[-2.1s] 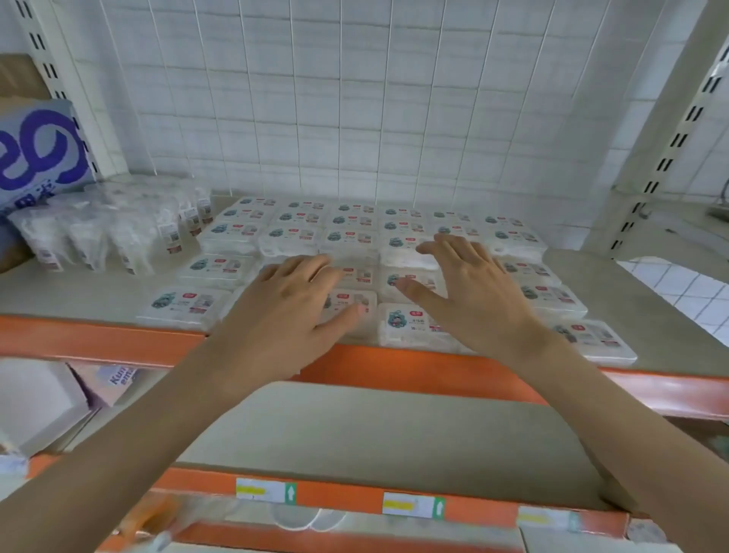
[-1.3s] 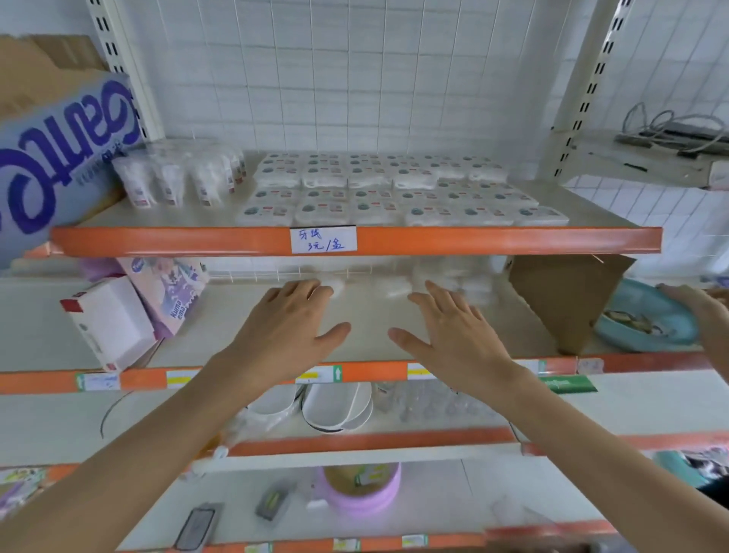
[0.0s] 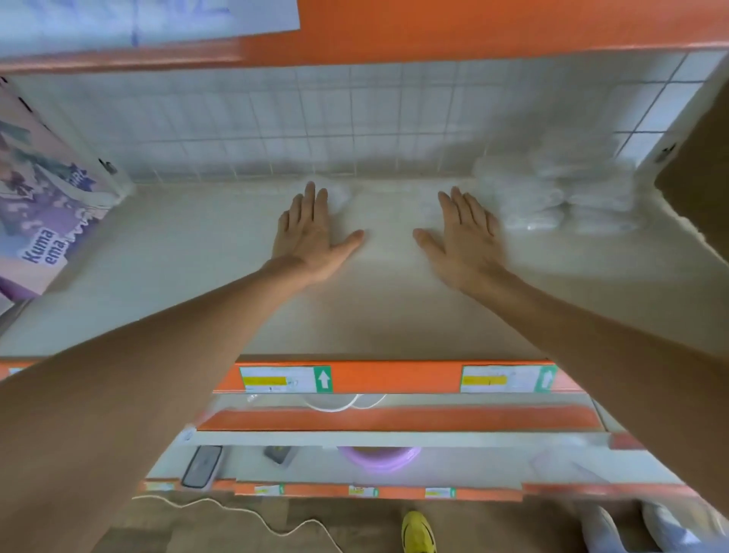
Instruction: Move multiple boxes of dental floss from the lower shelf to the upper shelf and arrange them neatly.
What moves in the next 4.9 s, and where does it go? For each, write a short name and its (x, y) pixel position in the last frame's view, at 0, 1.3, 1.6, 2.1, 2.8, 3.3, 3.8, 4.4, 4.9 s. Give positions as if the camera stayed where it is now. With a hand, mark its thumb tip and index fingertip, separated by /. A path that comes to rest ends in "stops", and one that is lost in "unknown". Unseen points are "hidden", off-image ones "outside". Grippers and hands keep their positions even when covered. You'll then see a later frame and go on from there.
clear plastic dental floss box: (334, 196) (342, 256) (329, 290) (275, 401) hidden outside outside stops
clear plastic dental floss box: (435, 211) (423, 254) (424, 308) hidden hidden hidden hidden hidden hidden
left hand: (360, 229)/(320, 189) (352, 273)/(321, 248) (338, 320)/(320, 267) (290, 465)/(286, 332) unknown
right hand: (418, 227)/(445, 190) (414, 263)/(431, 234) (406, 323)/(419, 265) (438, 442)/(440, 315) unknown

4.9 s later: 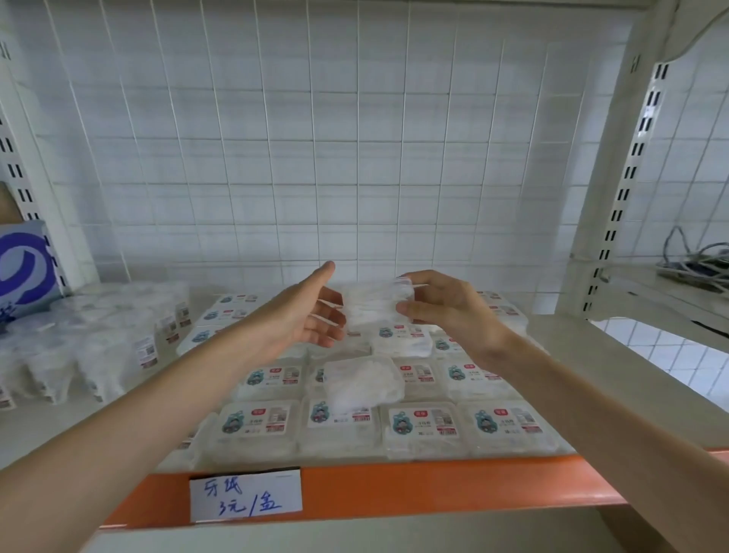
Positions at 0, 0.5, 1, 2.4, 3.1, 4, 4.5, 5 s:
clear plastic dental floss box: (363, 383) (363, 383) (363, 383) (363, 383) (363, 383) (395, 335) (411, 319) (392, 313)
clear plastic dental floss box: (376, 301) (364, 300) (374, 308) (464, 336) stops
left hand: (334, 264)/(344, 306) (352, 296)/(351, 287) (358, 289)/(361, 291) (425, 351)/(410, 328) (373, 337)/(369, 314) (367, 319)/(362, 315) (386, 330)/(387, 297) (364, 297)/(373, 316)
right hand: (400, 308)/(395, 288) (397, 323)/(383, 295) (380, 294)/(373, 276) (463, 350)/(469, 323) (432, 344)/(433, 327) (395, 364)/(398, 312) (441, 311)/(432, 321) (421, 329)/(416, 298)

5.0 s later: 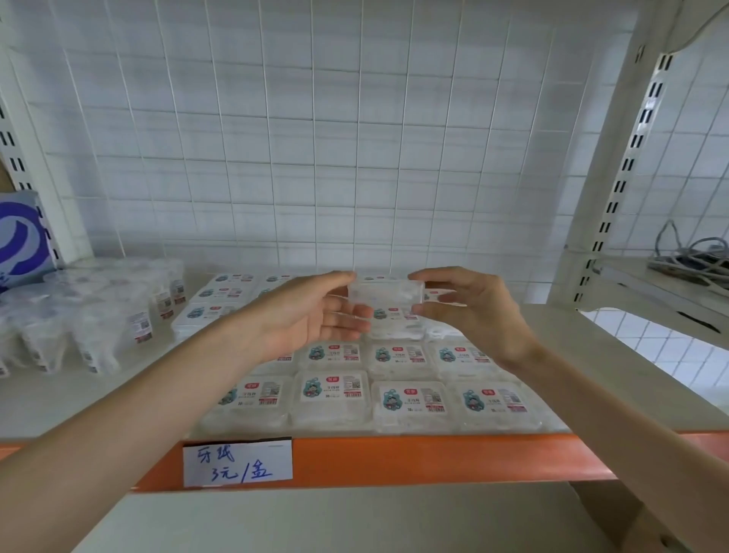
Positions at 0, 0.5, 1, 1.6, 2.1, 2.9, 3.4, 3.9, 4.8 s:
clear plastic dental floss box: (386, 293) (387, 312) (414, 296) (478, 296) (519, 322) (510, 324) stops
left hand: (359, 277)/(368, 297) (361, 301)/(375, 274) (389, 301)/(393, 284) (444, 276)/(448, 287) (476, 353)/(464, 311) (460, 345)/(437, 293) (376, 375)/(351, 310) outside/(277, 488) (418, 515)/(420, 467)
right hand: (414, 310)/(410, 279) (396, 299)/(391, 283) (413, 299)/(416, 280) (472, 318)/(484, 272) (519, 341)/(525, 303) (469, 320)/(469, 284) (410, 352)/(410, 309) (356, 534)/(360, 470) (463, 461)/(463, 428)

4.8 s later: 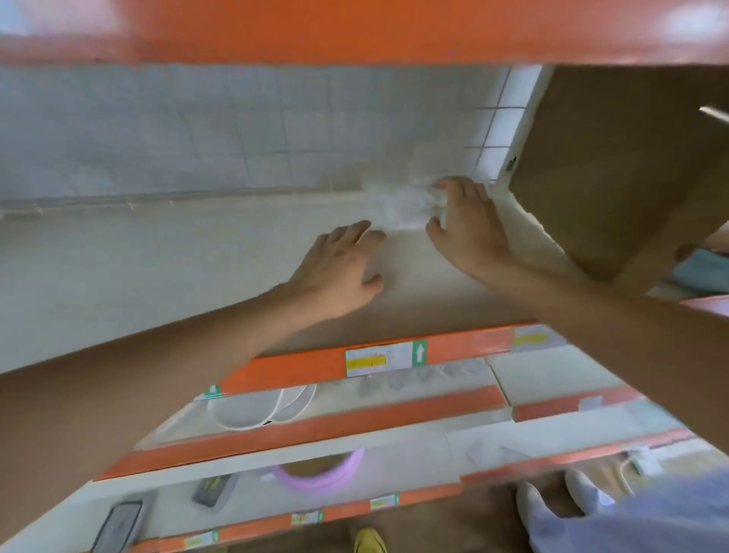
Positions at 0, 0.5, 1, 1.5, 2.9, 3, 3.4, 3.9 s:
clear plastic dental floss box: (393, 205) (393, 194) (340, 237) (227, 306) hidden hidden hidden outside
clear plastic dental floss box: hidden (444, 164) (432, 192) (329, 289) hidden outside outside outside
left hand: (381, 274)/(383, 226) (410, 215)/(402, 192) (331, 254)/(329, 209) (227, 333)/(231, 282) unknown
right hand: (438, 218)/(439, 182) (444, 175)/(438, 148) (407, 209)/(409, 188) (315, 310)/(320, 277) unknown

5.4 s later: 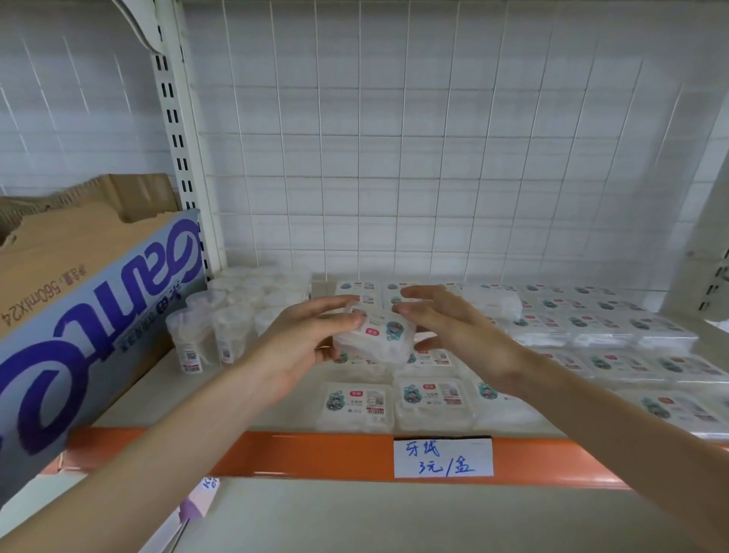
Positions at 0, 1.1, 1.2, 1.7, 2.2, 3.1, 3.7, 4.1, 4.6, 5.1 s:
clear plastic dental floss box: (374, 334) (371, 346) (368, 352) (358, 348) (368, 354) stops
clear plastic dental floss box: (491, 302) (491, 302) (491, 302) (491, 302) (491, 302) (476, 310) (460, 301) (440, 305) (428, 306) (439, 298)
left hand: (364, 323)/(362, 302) (333, 340)/(329, 330) (342, 392)/(337, 375) (353, 425)/(347, 408) (358, 434)/(349, 411) (469, 288)/(442, 272) (445, 270)/(448, 284) (424, 285)/(425, 303) (421, 306)/(420, 287) (427, 305)/(420, 292)
right hand: (397, 309)/(396, 292) (374, 365)/(375, 330) (370, 370)/(371, 335) (358, 362)/(361, 330) (374, 346)/(378, 313) (486, 332)/(492, 275) (492, 294)/(484, 278) (472, 311)/(471, 283) (466, 292)/(457, 278) (454, 301)/(445, 284)

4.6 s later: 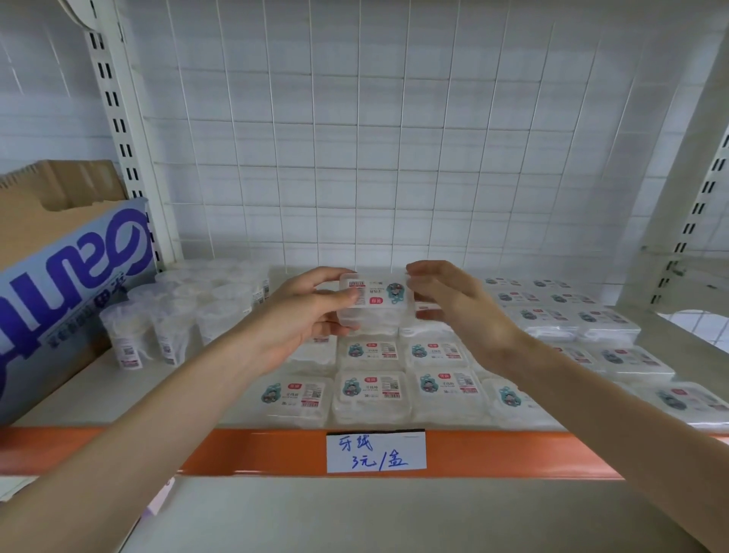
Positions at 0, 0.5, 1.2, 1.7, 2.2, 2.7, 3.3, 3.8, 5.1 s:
clear plastic dental floss box: (375, 299) (386, 290) (376, 325) (372, 345) (370, 344) (372, 343) (372, 343) (372, 343) hidden
clear plastic dental floss box: hidden hidden hidden hidden hidden hidden hidden (549, 497) (526, 460)
clear plastic dental floss box: hidden hidden hidden hidden hidden hidden hidden (607, 505) (553, 442)
left hand: (361, 299)/(363, 279) (366, 298)/(364, 284) (346, 296)/(368, 291) (312, 343)/(327, 331) (318, 347)/(322, 324) (390, 358)/(379, 316) outside/(430, 520) outside (523, 467)/(506, 438)
right hand: (408, 284)/(402, 271) (397, 293)/(391, 277) (372, 352)/(373, 309) (361, 351)/(377, 326) (363, 347)/(374, 319) (424, 365)/(428, 322) outside/(521, 520) outside/(568, 521) (551, 452)/(556, 431)

